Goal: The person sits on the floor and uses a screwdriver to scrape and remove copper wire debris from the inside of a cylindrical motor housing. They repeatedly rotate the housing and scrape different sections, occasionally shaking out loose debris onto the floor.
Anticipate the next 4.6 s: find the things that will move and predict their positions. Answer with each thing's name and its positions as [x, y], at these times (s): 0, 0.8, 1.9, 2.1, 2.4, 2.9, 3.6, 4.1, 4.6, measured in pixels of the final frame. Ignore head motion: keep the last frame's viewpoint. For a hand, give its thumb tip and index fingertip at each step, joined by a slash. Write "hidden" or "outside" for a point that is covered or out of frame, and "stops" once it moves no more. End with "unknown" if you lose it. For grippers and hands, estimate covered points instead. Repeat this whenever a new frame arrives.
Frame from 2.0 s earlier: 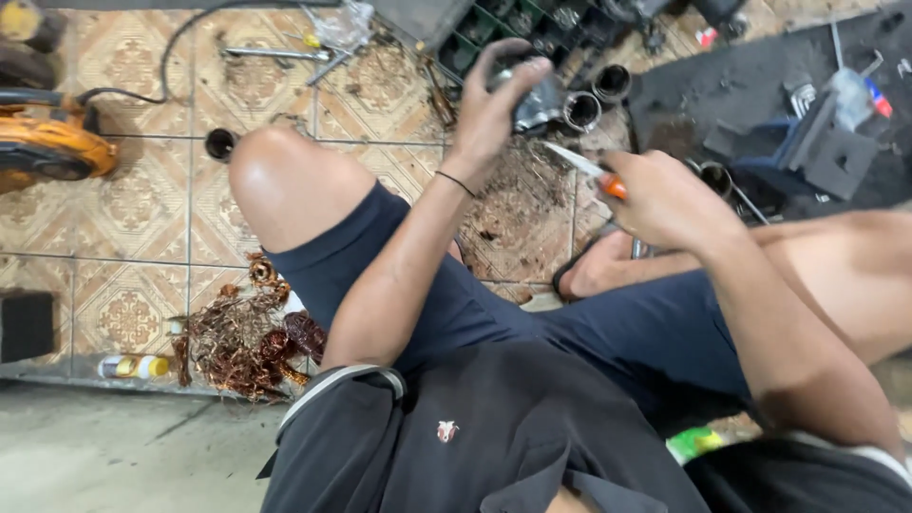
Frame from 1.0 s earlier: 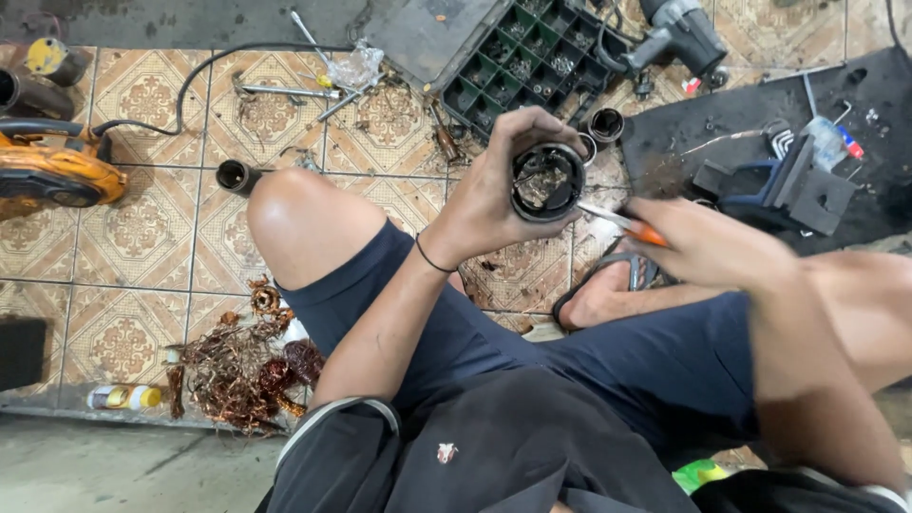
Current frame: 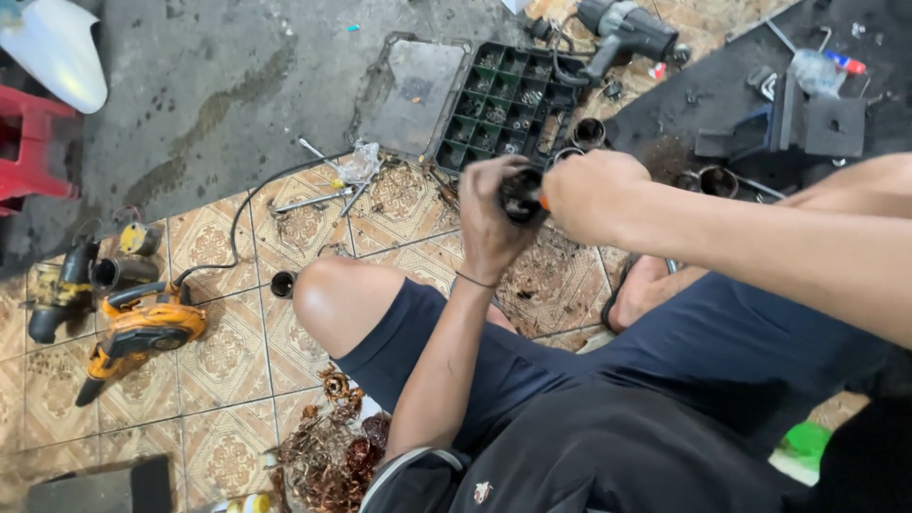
dark cylindrical motor housing: [522, 194] [557, 203] [491, 159] [496, 162] [503, 162] [503, 164] [489, 166] [488, 163] [501, 172]
orange-handled needle-nose pliers: [544, 201] [573, 220] [580, 210] [560, 212] [558, 210] [545, 212] [551, 208] [542, 204] [574, 221]
left hand: [546, 189]/[515, 170] [565, 217]/[567, 181] [470, 134]/[491, 131] [475, 138]/[494, 135] [488, 142]/[498, 138] [489, 147]/[496, 144] [460, 140]/[497, 135] [446, 147]/[500, 127] [452, 163]/[505, 138]
right hand: [566, 199]/[580, 207] [583, 247]/[590, 244] [582, 236]/[577, 231] [543, 234]/[567, 232] [542, 228]/[553, 239] [527, 228]/[542, 243] [556, 235]/[557, 235] [553, 228]/[556, 223] [560, 244]/[569, 254]

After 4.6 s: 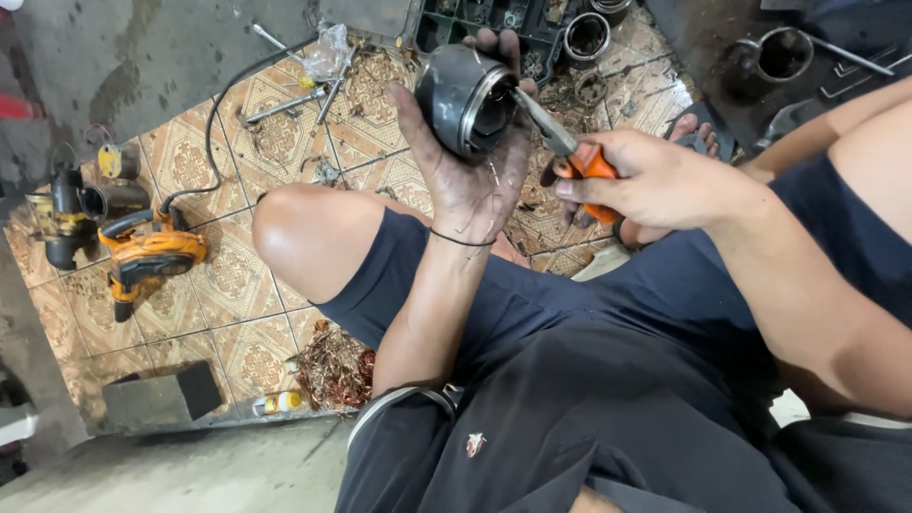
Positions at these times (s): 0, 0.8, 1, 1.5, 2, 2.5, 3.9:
dark cylindrical motor housing: [466, 100] [465, 104] [466, 104] [445, 108] [451, 118] [446, 119] [460, 163]
orange-handled needle-nose pliers: [576, 157] [565, 164] [561, 168] [547, 176] [550, 184] [595, 210] [589, 244]
left hand: [392, 93]/[470, 43] [398, 95]/[464, 48] [396, 94]/[465, 49] [362, 101]/[455, 49] [366, 105]/[463, 57] [366, 99]/[459, 63] [383, 166]/[506, 121]
right hand: [555, 189]/[567, 202] [539, 187]/[562, 215] [541, 193]/[553, 224] [526, 210]/[544, 216] [527, 215]/[550, 220] [561, 233]/[599, 230] [554, 267]/[577, 242]

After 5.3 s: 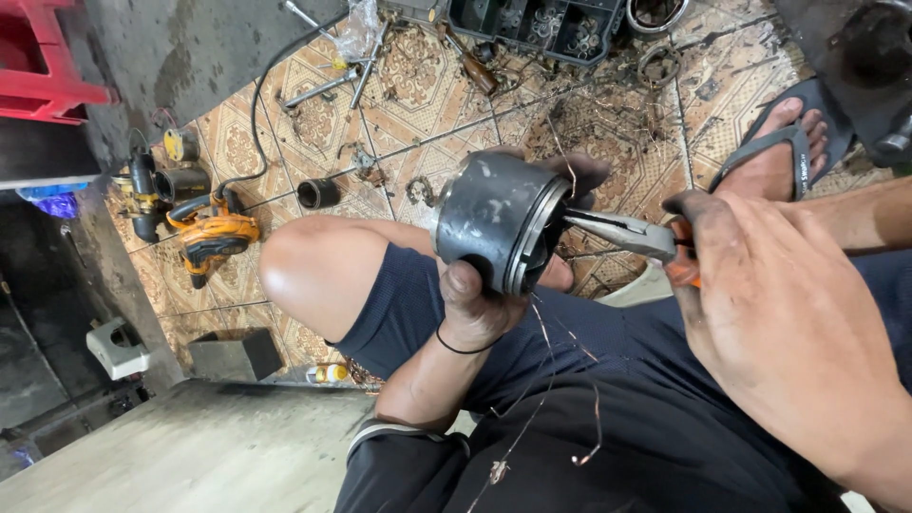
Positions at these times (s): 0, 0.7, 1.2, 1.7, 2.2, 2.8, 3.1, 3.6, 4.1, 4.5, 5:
dark cylindrical motor housing: [502, 224] [502, 211] [490, 195] [503, 164] [495, 141] [497, 134] [496, 133] [494, 136] [502, 133] stops
orange-handled needle-nose pliers: [663, 244] [640, 224] [625, 202] [625, 185] [629, 173] [630, 156] [625, 156] [624, 152] [621, 150] [620, 152] [613, 145]
left hand: [463, 273]/[565, 261] [473, 267]/[580, 285] [453, 229]/[511, 135] [445, 165]/[506, 125] [448, 139]/[480, 97] [461, 133]/[501, 95] [448, 135]/[490, 89] [455, 130]/[512, 81] [466, 129]/[512, 75] [462, 129]/[509, 76] [471, 131]/[520, 82]
right hand: [682, 276]/[679, 202] [666, 240]/[660, 209] [627, 209]/[638, 184] [620, 200]/[636, 161] [627, 199]/[625, 144] [636, 193]/[635, 129] [632, 191]/[628, 128] [628, 186]/[629, 122] [628, 185]/[630, 123] [628, 194]/[634, 121] [623, 186]/[632, 104]

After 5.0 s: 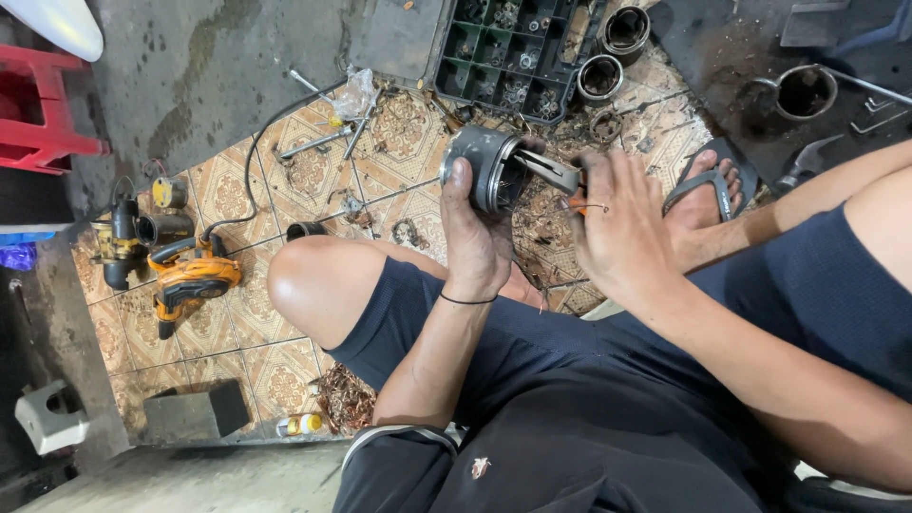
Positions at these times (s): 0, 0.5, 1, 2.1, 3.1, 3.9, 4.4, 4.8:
dark cylindrical motor housing: [484, 170] [488, 171] [498, 172] [426, 165] [436, 134] [459, 140] [486, 149] [487, 154]
orange-handled needle-nose pliers: [569, 184] [564, 190] [538, 203] [575, 236] [580, 235] [607, 175] [581, 185] [587, 190]
left hand: [461, 165]/[496, 133] [461, 160]/[495, 131] [462, 155]/[502, 135] [377, 169]/[432, 121] [387, 116]/[414, 97] [428, 131]/[457, 103] [468, 151]/[468, 111] [475, 150]/[471, 110]
right hand: [580, 217]/[580, 151] [570, 215]/[570, 170] [559, 227]/[559, 190] [578, 265]/[569, 213] [544, 237]/[554, 226] [612, 207]/[598, 160] [604, 226]/[581, 167] [609, 229]/[589, 175]

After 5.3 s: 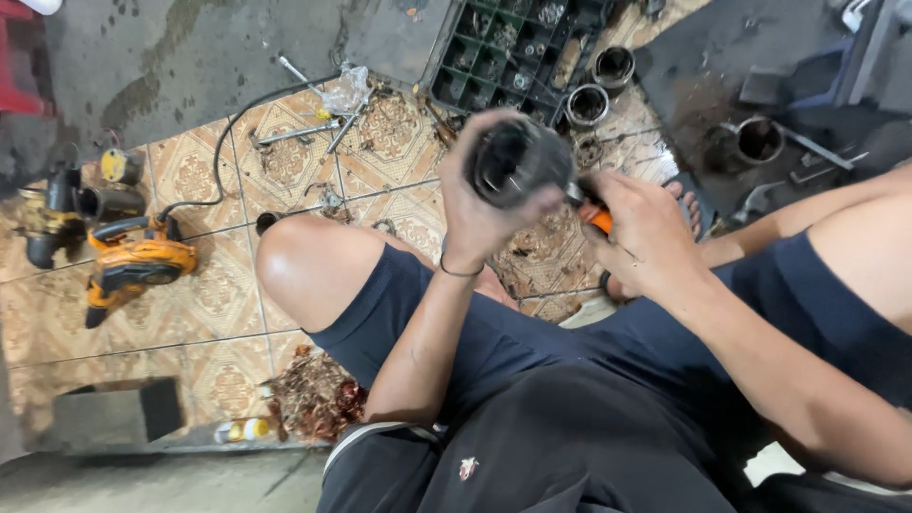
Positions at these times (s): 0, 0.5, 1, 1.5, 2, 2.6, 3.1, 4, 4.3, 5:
dark cylindrical motor housing: [517, 162] [548, 175] [557, 201] [542, 229] [532, 215] [501, 213] [566, 175] [620, 179] [606, 177] [551, 224]
orange-handled needle-nose pliers: [593, 211] [615, 218] [596, 244] [707, 264] [676, 149] [640, 147] [598, 158] [654, 188] [640, 188] [726, 228]
left hand: [570, 196]/[524, 112] [595, 208]/[548, 123] [592, 236]/[567, 155] [572, 272]/[562, 182] [571, 243]/[534, 166] [543, 246]/[502, 165] [579, 187]/[564, 128] [624, 205]/[632, 147] [611, 190]/[617, 152] [562, 254]/[574, 204]
right hand: [588, 234]/[585, 202] [589, 231]/[601, 221] [565, 249]/[572, 243] [721, 295]/[677, 229] [614, 192]/[618, 141] [549, 198]/[560, 149] [637, 157]/[646, 158] [660, 201]/[672, 196] [635, 218]/[650, 214] [722, 242]/[723, 234]

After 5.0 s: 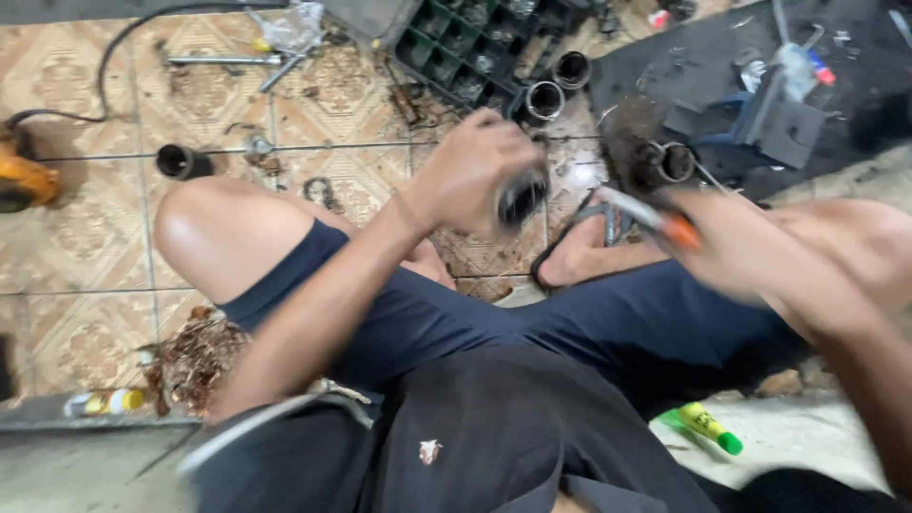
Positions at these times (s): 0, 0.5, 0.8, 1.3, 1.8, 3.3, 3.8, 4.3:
dark cylindrical motor housing: [519, 195] [450, 383] [446, 362] [437, 257] [434, 147] [468, 145] [468, 129] [464, 131]
orange-handled needle-nose pliers: [664, 224] [669, 359] [661, 364] [652, 225] [598, 134] [641, 106] [569, 75] [554, 74]
left hand: [525, 226]/[545, 178] [446, 442]/[456, 378] [447, 416]/[464, 352] [459, 301]/[458, 244] [495, 202]/[469, 124] [513, 190]/[483, 96] [514, 168]/[460, 102] [516, 164]/[465, 97]
right hand: [660, 235]/[660, 230] [672, 358]/[670, 352] [672, 367]/[666, 361] [652, 231]/[664, 227] [611, 154]/[586, 139] [754, 139]/[691, 133] [650, 70]/outside [624, 68]/[572, 24]

